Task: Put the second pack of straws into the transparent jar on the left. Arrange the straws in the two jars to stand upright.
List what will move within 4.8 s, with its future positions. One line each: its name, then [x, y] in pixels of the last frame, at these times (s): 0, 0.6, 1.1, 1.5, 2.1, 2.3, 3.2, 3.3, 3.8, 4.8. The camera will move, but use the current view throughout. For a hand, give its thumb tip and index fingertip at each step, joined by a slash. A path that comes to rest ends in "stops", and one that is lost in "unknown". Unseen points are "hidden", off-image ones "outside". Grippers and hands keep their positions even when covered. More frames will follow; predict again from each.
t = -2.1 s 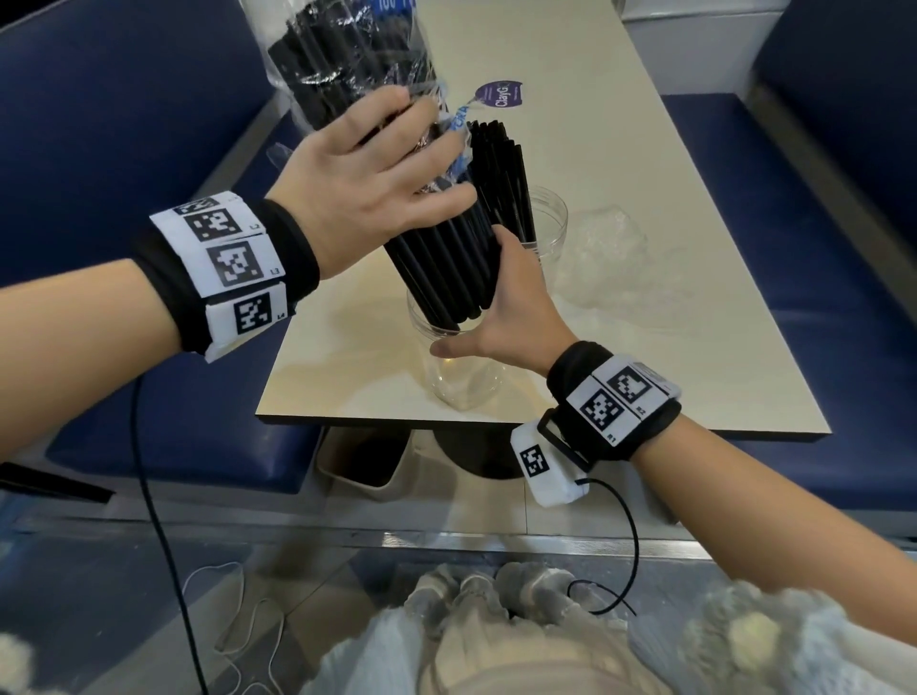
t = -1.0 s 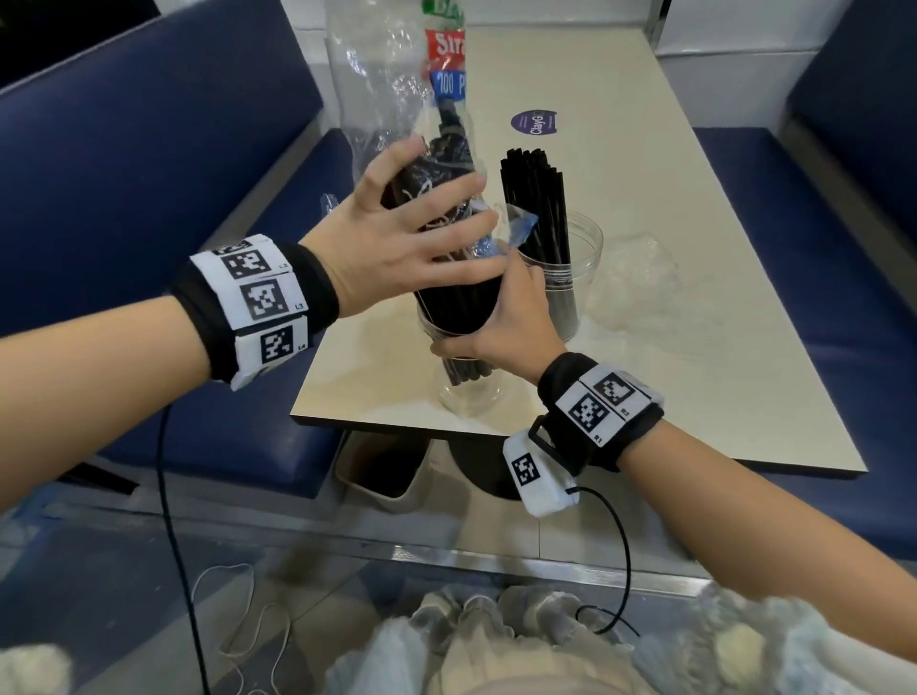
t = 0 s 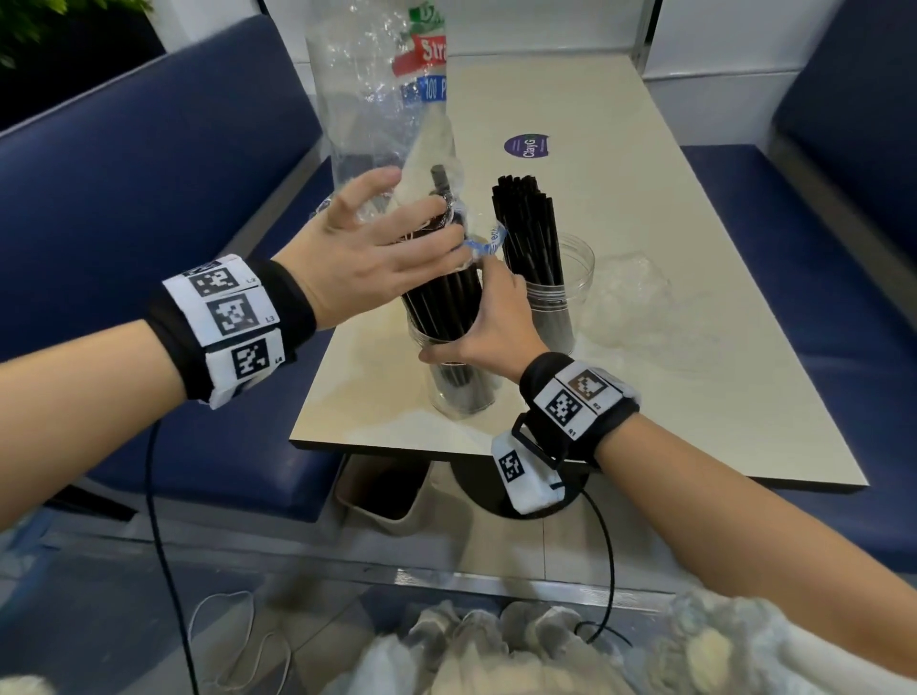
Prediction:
printed plastic straw bag: [390, 115] [324, 75] [261, 226] [380, 298] [756, 269] [715, 304] [656, 327] [660, 326] [655, 325] [644, 249]
bundle of thick black straws: [444, 294] [444, 294] [444, 294] [444, 294] [444, 294] [444, 294] [444, 294] [444, 294] [444, 294] [433, 256]
transparent plastic jar: [458, 367] [454, 347] [450, 343] [468, 329] [468, 329] [468, 329] [468, 329] [468, 329] [468, 329] [441, 314]
transparent plastic jar: [559, 298] [559, 298] [559, 298] [559, 298] [559, 298] [559, 298] [559, 298] [559, 298] [559, 298] [536, 321]
left hand: [400, 218]/[446, 217] [363, 168]/[409, 159] [295, 252]/[240, 173] [358, 262]/[285, 179] [644, 360]/[659, 300] [610, 370]/[637, 318] [625, 394]/[631, 361] [625, 394]/[631, 361] [611, 393]/[600, 358] [461, 328]/[404, 293]
right hand: [416, 351]/[467, 259] [408, 328]/[459, 261] [407, 312]/[480, 238] [442, 403]/[478, 261] [741, 257]/[805, 210] [686, 290]/[694, 249] [617, 324]/[606, 298] [639, 319]/[623, 293] [650, 348]/[634, 329] [544, 308]/[540, 297]

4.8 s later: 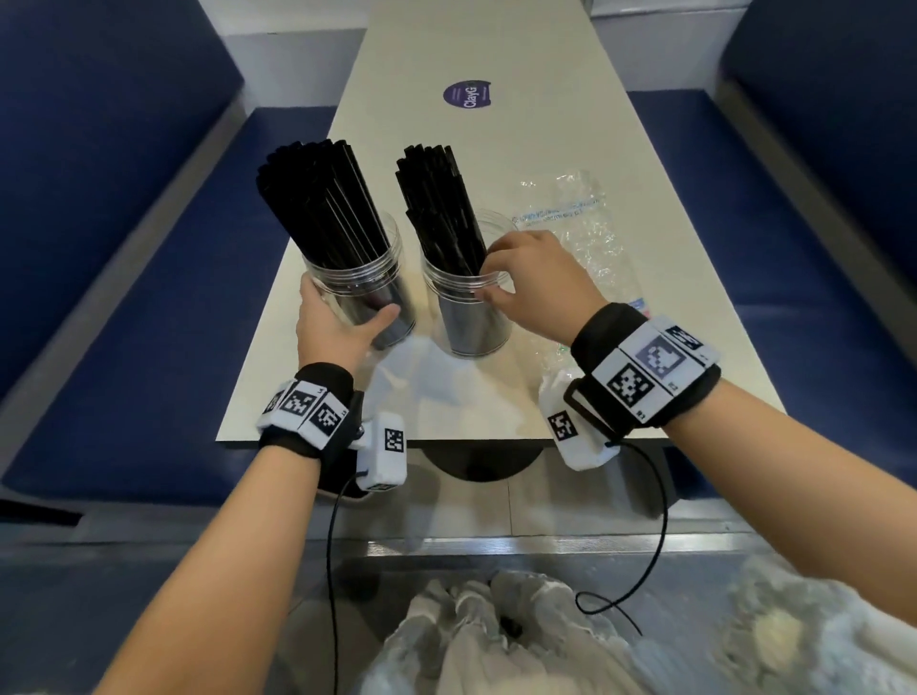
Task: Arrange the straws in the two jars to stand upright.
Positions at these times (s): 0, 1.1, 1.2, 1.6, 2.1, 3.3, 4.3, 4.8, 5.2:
transparent plastic jar: [470, 297] [470, 311] [467, 314] [461, 321] stops
bundle of thin black straws: [450, 236] [457, 265] [457, 266] [459, 260] [460, 265] [467, 273] stops
left hand: [394, 307]/[328, 270] [517, 314]/[440, 245] [509, 313]/[436, 249] [500, 329]/[422, 258] [487, 338]/[405, 258] stops
right hand: [478, 281]/[476, 269] [389, 233]/[391, 180] [381, 232]/[383, 193] [413, 183]/[409, 174] [431, 199]/[428, 159] [472, 173]/[472, 197] [482, 193]/[472, 207] [470, 207]/[484, 165] [474, 191]/[492, 134]

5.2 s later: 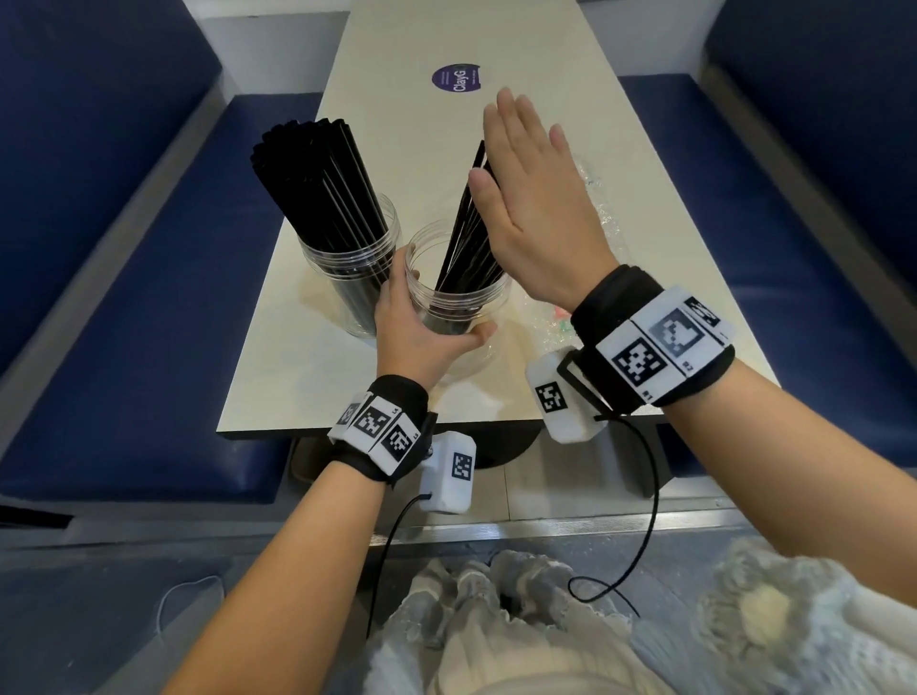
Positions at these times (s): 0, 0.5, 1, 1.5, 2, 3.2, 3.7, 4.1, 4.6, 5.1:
bundle of thick black straws: [334, 215] [334, 215] [334, 215] [334, 215] [334, 215] [334, 215] [334, 215] [334, 215] [323, 238] [305, 282]
transparent plastic jar: [354, 278] [354, 278] [354, 278] [354, 278] [354, 278] [354, 278] [354, 278] [354, 278] [345, 303] [337, 334]
transparent plastic jar: [457, 302] [457, 299] [457, 296] [458, 300] [454, 300] [456, 268] [453, 274] [400, 314] stops
bundle of thin black straws: [470, 251] [469, 250] [470, 253] [472, 255] [464, 257] [469, 228] [467, 222] [473, 196] stops
left hand: [491, 323]/[406, 247] [492, 324]/[406, 246] [493, 324]/[403, 247] [492, 323]/[403, 246] [498, 318]/[402, 244] [490, 288]/[404, 253] [468, 294]/[407, 262] [387, 277]/[285, 244] [380, 297]/[296, 243] [371, 335]/[284, 278]
right hand: [480, 169]/[495, 110] [452, 159]/[447, 118] [478, 166]/[473, 181] [485, 151]/[489, 174] [457, 184]/[469, 191] [472, 159]/[484, 116] [463, 167]/[484, 95] [438, 222]/[436, 199] [335, 245]/[337, 208] [227, 274]/[218, 175]

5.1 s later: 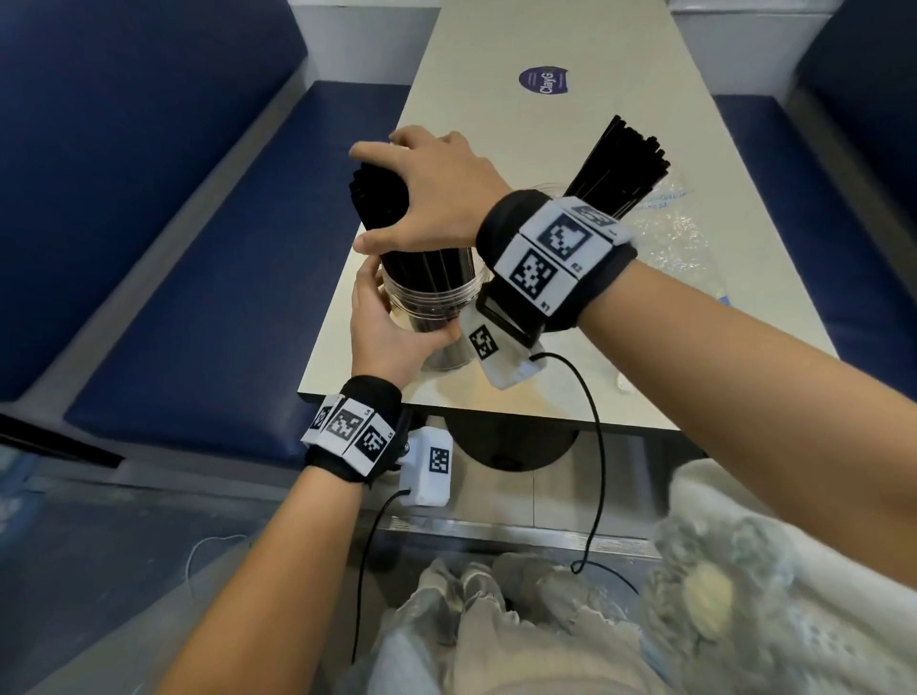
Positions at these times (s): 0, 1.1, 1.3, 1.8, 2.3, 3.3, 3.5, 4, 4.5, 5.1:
bundle of thick black straws: [418, 258] [421, 257] [432, 252] [439, 245] [424, 251] [439, 250] [437, 246] [414, 249] [419, 256] [422, 260]
transparent plastic jar: [433, 312] [426, 310] [428, 306] [430, 296] [422, 301] [430, 300] [429, 300] [416, 303] [419, 303] [426, 305]
left hand: [460, 318]/[383, 254] [457, 322]/[386, 246] [458, 317]/[392, 236] [456, 317]/[395, 234] [454, 314]/[382, 239] [457, 315]/[389, 237] [455, 318]/[392, 240] [440, 312]/[371, 245] [448, 312]/[377, 243] [455, 313]/[383, 250]
right hand: [353, 241]/[354, 147] [381, 223]/[370, 165] [400, 180]/[410, 163] [437, 136]/[432, 159] [393, 176]/[415, 155] [418, 156]/[437, 155] [428, 138]/[441, 153] [375, 164]/[379, 166] [395, 156]/[392, 160] [387, 174]/[384, 163]

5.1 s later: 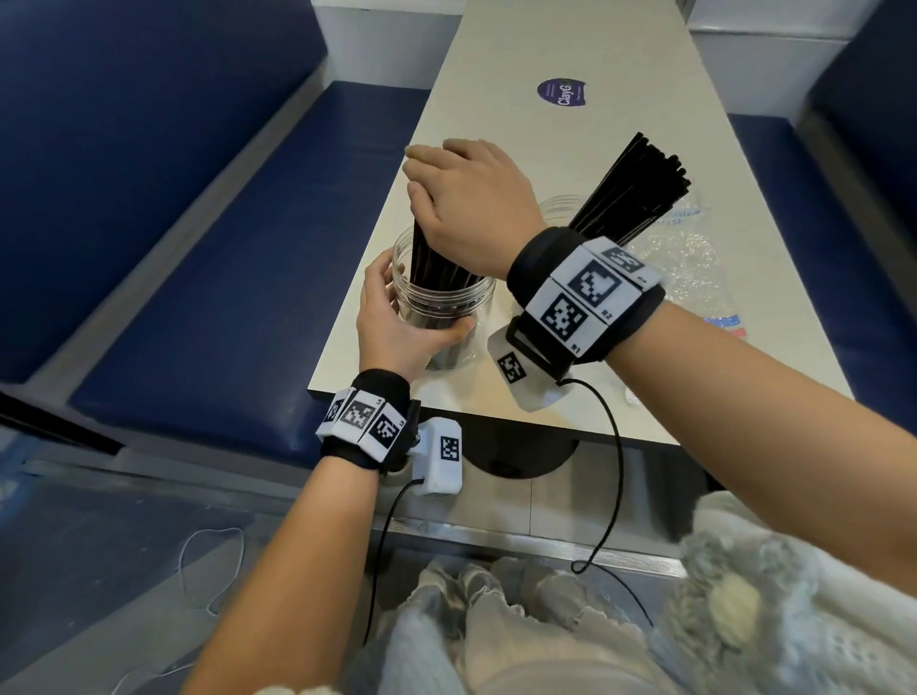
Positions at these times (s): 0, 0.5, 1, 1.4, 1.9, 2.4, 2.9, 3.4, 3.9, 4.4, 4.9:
bundle of thick black straws: [440, 265] [440, 265] [441, 264] [443, 264] [451, 260] [457, 254] stops
transparent plastic jar: [441, 310] [441, 311] [441, 309] [444, 310] [450, 305] [455, 298] stops
left hand: [469, 319]/[400, 253] [470, 320]/[401, 255] [473, 321]/[404, 253] [473, 321]/[406, 253] [479, 316]/[410, 248] [488, 306]/[412, 238] [486, 301]/[416, 232] stops
right hand: [413, 179]/[409, 168] [406, 180]/[410, 150] [408, 188]/[399, 156] [415, 199]/[395, 175] [432, 186]/[410, 161] [441, 178]/[418, 148] [456, 171]/[435, 139] [432, 186]/[431, 137] [435, 185]/[428, 181] [442, 184]/[423, 142] [432, 187]/[416, 142]

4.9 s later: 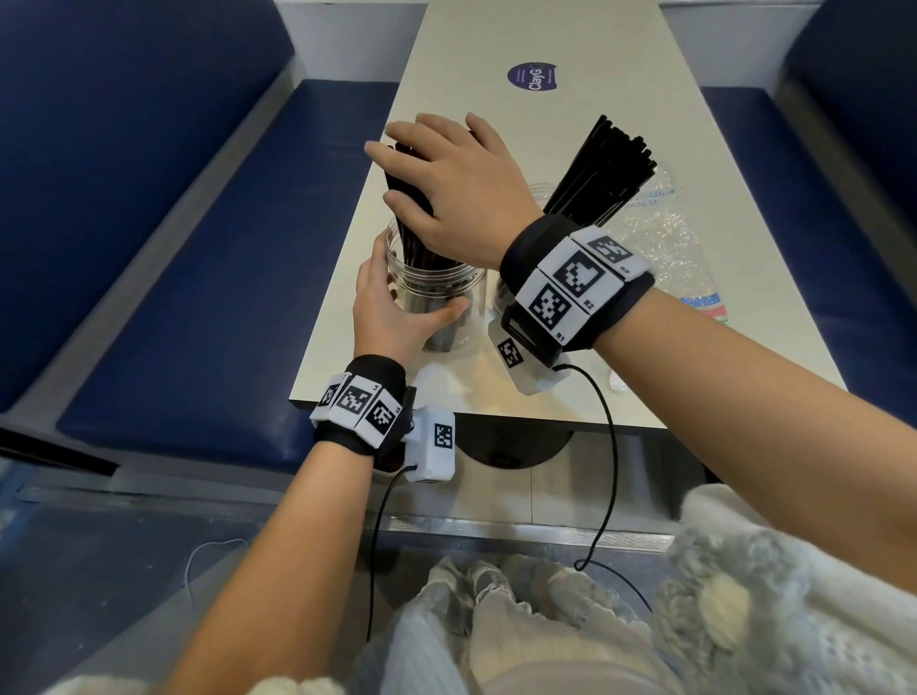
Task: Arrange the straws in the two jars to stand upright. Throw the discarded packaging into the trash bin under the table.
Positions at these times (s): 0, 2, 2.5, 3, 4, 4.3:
bundle of thick black straws: [427, 249] [447, 212] stops

